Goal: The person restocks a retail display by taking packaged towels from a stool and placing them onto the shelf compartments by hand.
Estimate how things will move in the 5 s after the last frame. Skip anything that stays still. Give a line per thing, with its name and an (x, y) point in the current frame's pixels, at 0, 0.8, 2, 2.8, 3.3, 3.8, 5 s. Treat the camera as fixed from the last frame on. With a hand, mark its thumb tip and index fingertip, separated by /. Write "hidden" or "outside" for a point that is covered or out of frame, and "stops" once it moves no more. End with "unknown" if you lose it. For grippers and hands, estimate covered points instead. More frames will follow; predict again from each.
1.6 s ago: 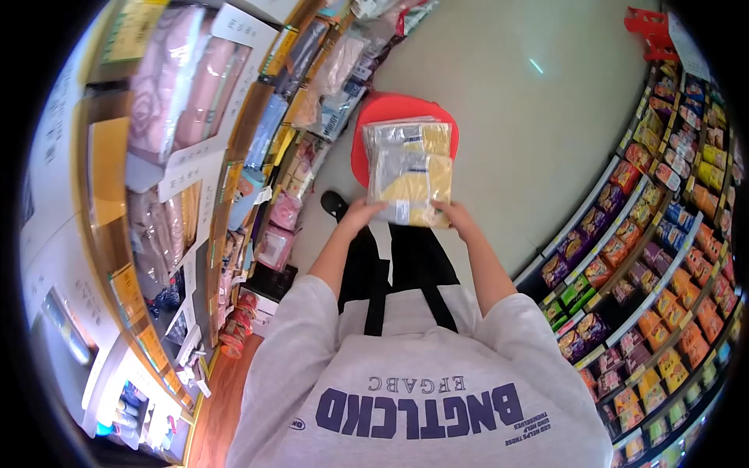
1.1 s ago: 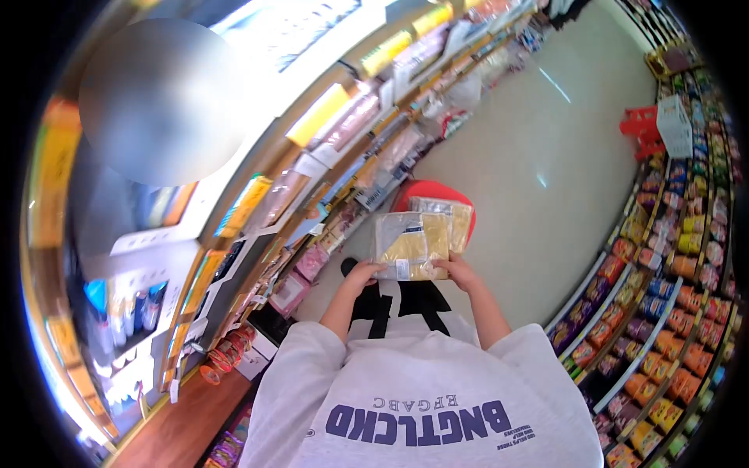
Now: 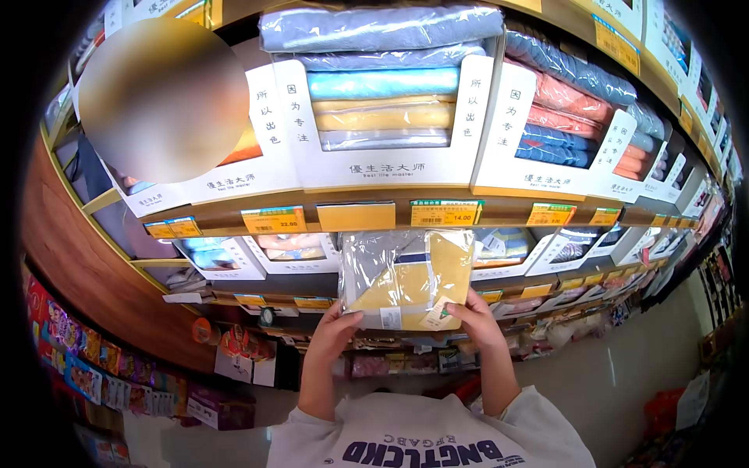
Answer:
yellow and grey packaged towel: (406, 278) (403, 239) hidden hidden hidden hidden hidden
yellow and grey packaged towel with paper tag: (493, 404) (493, 404) (493, 404) (493, 404) (493, 404) (493, 404) (474, 419)
left hand: (359, 315)/(361, 293) (351, 276)/(361, 251) (415, 243)/(407, 214) (410, 251)/(404, 222) (432, 286)/(434, 255) (424, 394)/(427, 385) (467, 411)/(461, 410)
right hand: (450, 308)/(443, 285) (464, 255)/(445, 243) (436, 241)/(436, 224) (436, 240)/(436, 230) (442, 299)/(442, 273) (470, 421)/(475, 419) (492, 429)/(487, 431)

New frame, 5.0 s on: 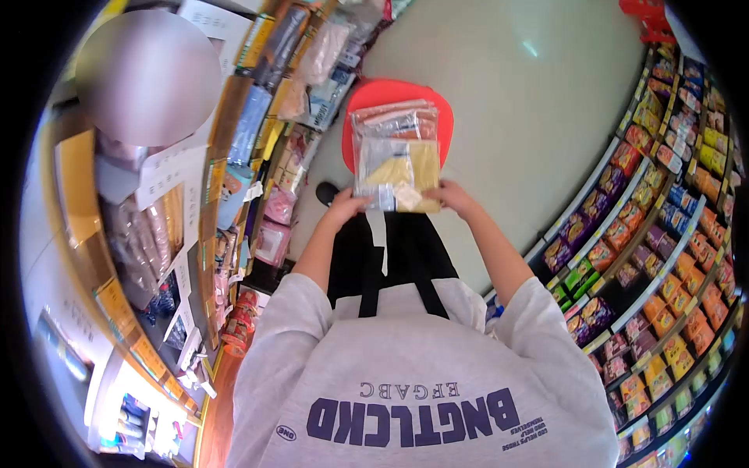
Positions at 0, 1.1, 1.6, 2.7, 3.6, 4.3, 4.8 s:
yellow and grey packaged towel with paper tag: (398, 174) (151, 442) (139, 431) (148, 467) (129, 461) hidden hidden
left hand: (370, 199)/(365, 195) (205, 461)/(185, 447) (174, 448)/(159, 433) outside/(153, 464) outside outside (125, 460)/(121, 458)
right hand: (426, 194)/(426, 187) outside (154, 458)/(123, 440) unknown

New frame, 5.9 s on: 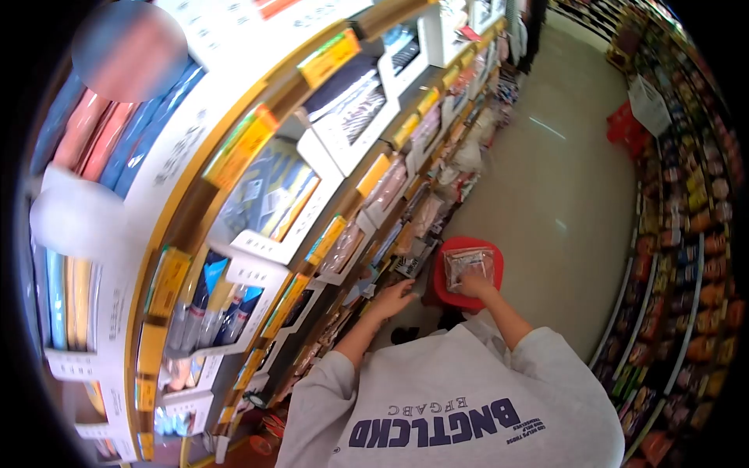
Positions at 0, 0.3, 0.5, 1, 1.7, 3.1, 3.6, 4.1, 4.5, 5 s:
orange and grey packaged towel: (468, 268) (468, 268) (468, 268) (469, 268) (448, 252) (217, 351) (205, 378) stops
left hand: (414, 296)/(413, 279) (411, 295)/(410, 295) (422, 310)/(418, 310) (458, 279)/(448, 278) (429, 279)/(427, 269) (214, 384)/(214, 362) (210, 402)/(210, 382) (211, 407)/(209, 387) (217, 403)/(214, 387) (215, 408)/(208, 392)
right hand: (458, 287)/(461, 283) (489, 312)/(492, 311) (492, 316)/(496, 313) (488, 281)/(493, 283) (480, 265)/(474, 261) (207, 337)/(199, 323) (175, 372)/(191, 354) (161, 387)/(169, 364) (160, 387)/(162, 360) (183, 365)/(166, 349)

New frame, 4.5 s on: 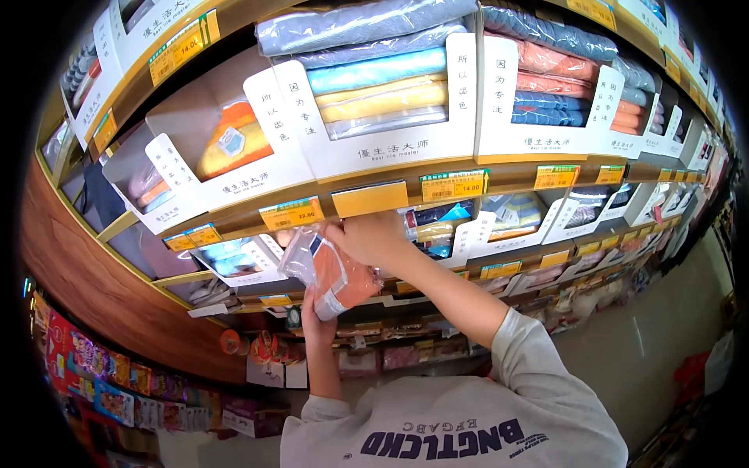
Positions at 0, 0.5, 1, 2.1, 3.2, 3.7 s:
orange and grey packaged towel: (329, 270) (327, 266) (330, 252) (341, 251) (374, 234) (373, 233)
left hand: (310, 287)/(320, 276) (301, 288)/(308, 273) (299, 264)/(313, 250) (290, 242)/(292, 219) unknown
right hand: (322, 226)/(342, 215) (373, 237)/(377, 213) (406, 223)/(403, 200) (380, 211)/(386, 192) (427, 180)/(435, 170) (433, 184)/(439, 174)

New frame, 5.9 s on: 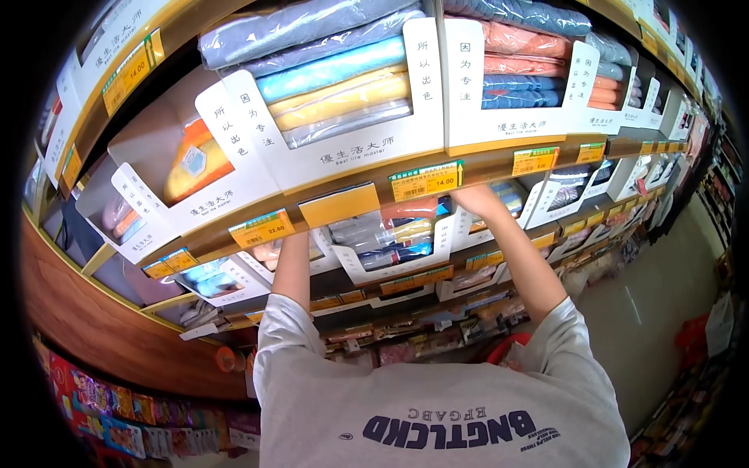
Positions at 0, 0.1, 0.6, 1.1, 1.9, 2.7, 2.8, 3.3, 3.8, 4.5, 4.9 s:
orange and grey packaged towel: (380, 215) (382, 213) hidden hidden hidden hidden hidden hidden hidden (395, 209) hidden
right hand: (435, 179)/(440, 166) (438, 177)/(442, 164) (432, 198)/(436, 174) (445, 190)/(450, 175) (430, 199)/(445, 183) (438, 195)/(445, 177) (442, 191)/(446, 176) (446, 190)/(442, 177) (445, 190)/(441, 176) (438, 206)/(446, 184) (427, 206)/(442, 181)

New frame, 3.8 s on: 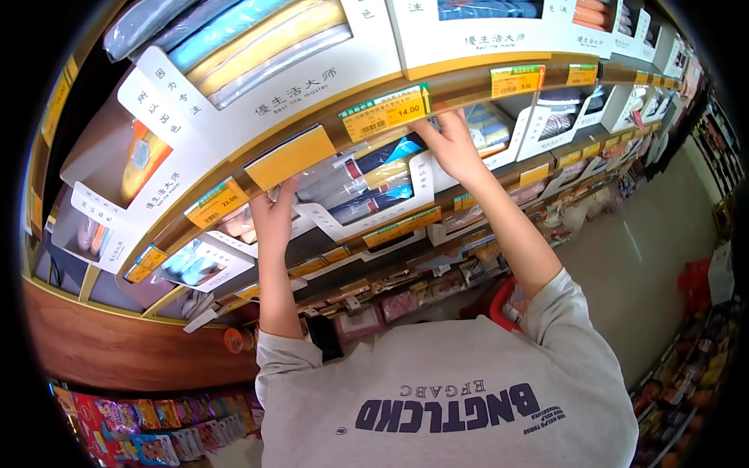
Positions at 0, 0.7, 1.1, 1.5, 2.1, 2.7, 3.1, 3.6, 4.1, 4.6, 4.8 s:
left hand: (294, 174)/(287, 162) (305, 184)/(284, 169) (306, 180)/(282, 167) (314, 206)/(283, 194) (340, 176)/(334, 158) (336, 184)/(331, 174) (316, 198)/(297, 189) (290, 186)/(271, 169) (296, 194)/(265, 175) (431, 266)/(429, 253) (468, 293)/(475, 288)
right hand: (413, 122)/(408, 108) (407, 141)/(413, 115) (394, 143)/(408, 113) (413, 152)/(426, 126) (393, 161)/(377, 139) (392, 167)/(378, 151) (409, 166)/(414, 137) (399, 144)/(404, 114) (406, 156)/(426, 119) (480, 222)/(479, 217) (536, 263)/(532, 264)

